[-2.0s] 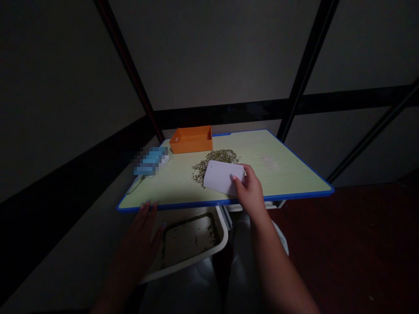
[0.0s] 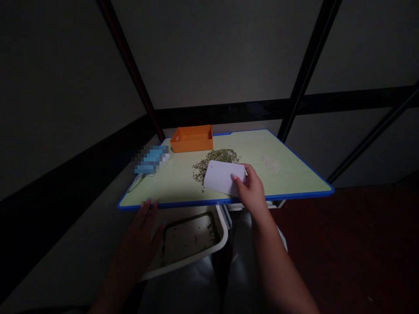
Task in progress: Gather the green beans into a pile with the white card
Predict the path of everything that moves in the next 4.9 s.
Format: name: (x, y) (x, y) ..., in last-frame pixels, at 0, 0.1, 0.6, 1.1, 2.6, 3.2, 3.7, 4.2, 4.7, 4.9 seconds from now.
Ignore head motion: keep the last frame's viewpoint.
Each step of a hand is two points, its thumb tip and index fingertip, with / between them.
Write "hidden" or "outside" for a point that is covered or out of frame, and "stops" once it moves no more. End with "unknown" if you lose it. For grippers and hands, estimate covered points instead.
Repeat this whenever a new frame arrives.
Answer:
white plastic card: (225, 178) (224, 178) (217, 182) (203, 187) (237, 171) (223, 176) stops
right hand: (234, 176)/(235, 168) (234, 176)/(235, 168) (227, 179)/(228, 172) (212, 187)/(213, 179) (246, 172)/(248, 164) (233, 176)/(233, 167) stops

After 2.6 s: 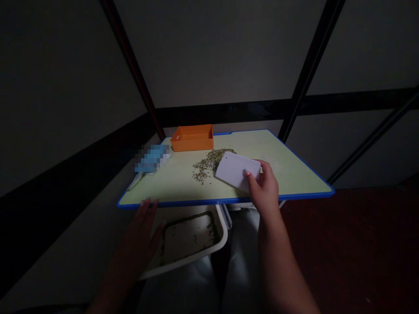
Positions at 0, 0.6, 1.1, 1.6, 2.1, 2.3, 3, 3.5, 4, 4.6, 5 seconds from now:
white plastic card: (238, 171) (223, 175) (223, 174) (224, 174) (223, 176) (222, 177) (224, 176) (223, 176) (222, 176) stops
right hand: (246, 172)/(249, 164) (233, 176)/(234, 166) (233, 175)/(235, 165) (233, 175)/(234, 166) (232, 175)/(234, 166) (232, 176)/(233, 167) (233, 176)/(235, 167) (233, 176)/(234, 167) (231, 176)/(232, 167) stops

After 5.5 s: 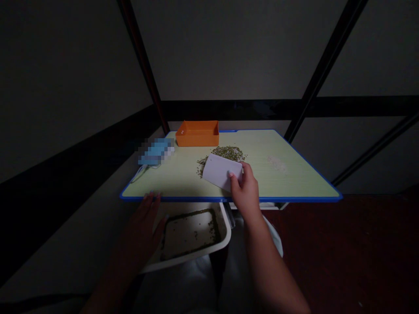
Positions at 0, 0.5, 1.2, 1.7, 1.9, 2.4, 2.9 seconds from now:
white plastic card: (222, 172) (219, 172) (212, 174) (180, 190) (178, 196) (189, 196) (201, 197)
right hand: (232, 174)/(235, 165) (229, 174)/(229, 165) (224, 174)/(223, 165) (186, 204)/(178, 191) (182, 211)/(174, 196) (193, 215)/(185, 198) (207, 213)/(198, 199)

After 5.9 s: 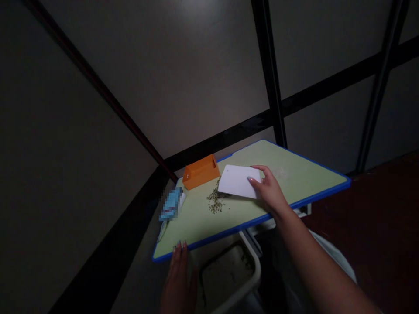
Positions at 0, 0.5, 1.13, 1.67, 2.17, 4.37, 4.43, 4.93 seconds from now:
white plastic card: (240, 181) (269, 164) (253, 170) (233, 188) (241, 178) (230, 223) stops
right hand: (247, 178)/(252, 169) (275, 164)/(280, 155) (261, 171)/(266, 164) (244, 181)/(245, 173) (254, 176)/(255, 166) (237, 206)/(232, 197) (237, 206)/(232, 197) (239, 204)/(234, 194)

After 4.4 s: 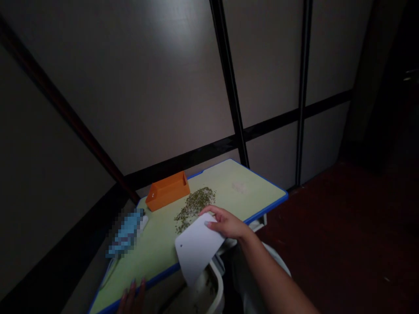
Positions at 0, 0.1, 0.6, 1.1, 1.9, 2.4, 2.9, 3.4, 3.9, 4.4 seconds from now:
white plastic card: (198, 247) (199, 247) (201, 247) (225, 200) (204, 242) (241, 198) (241, 203) (238, 204) (229, 211) (213, 198)
right hand: (206, 227)/(202, 217) (207, 227)/(202, 218) (208, 225)/(204, 214) (237, 210)/(244, 201) (218, 254)/(210, 250) (254, 201)/(259, 193) (253, 205)/(261, 198) (250, 211)/(257, 203) (246, 218)/(250, 210) (235, 202)/(235, 185)

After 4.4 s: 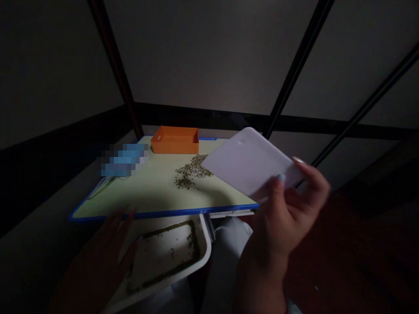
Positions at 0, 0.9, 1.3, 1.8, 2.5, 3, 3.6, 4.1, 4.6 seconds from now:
white plastic card: (251, 165) (218, 175) (213, 175) (216, 177) (239, 170) (223, 176) (217, 180) stops
right hand: (282, 181)/(302, 162) (228, 177)/(226, 166) (226, 176)/(223, 165) (228, 178)/(225, 167) (247, 176)/(252, 165) (234, 178)/(232, 167) (230, 180)/(229, 169) (232, 179)/(232, 169) (229, 181)/(227, 171)

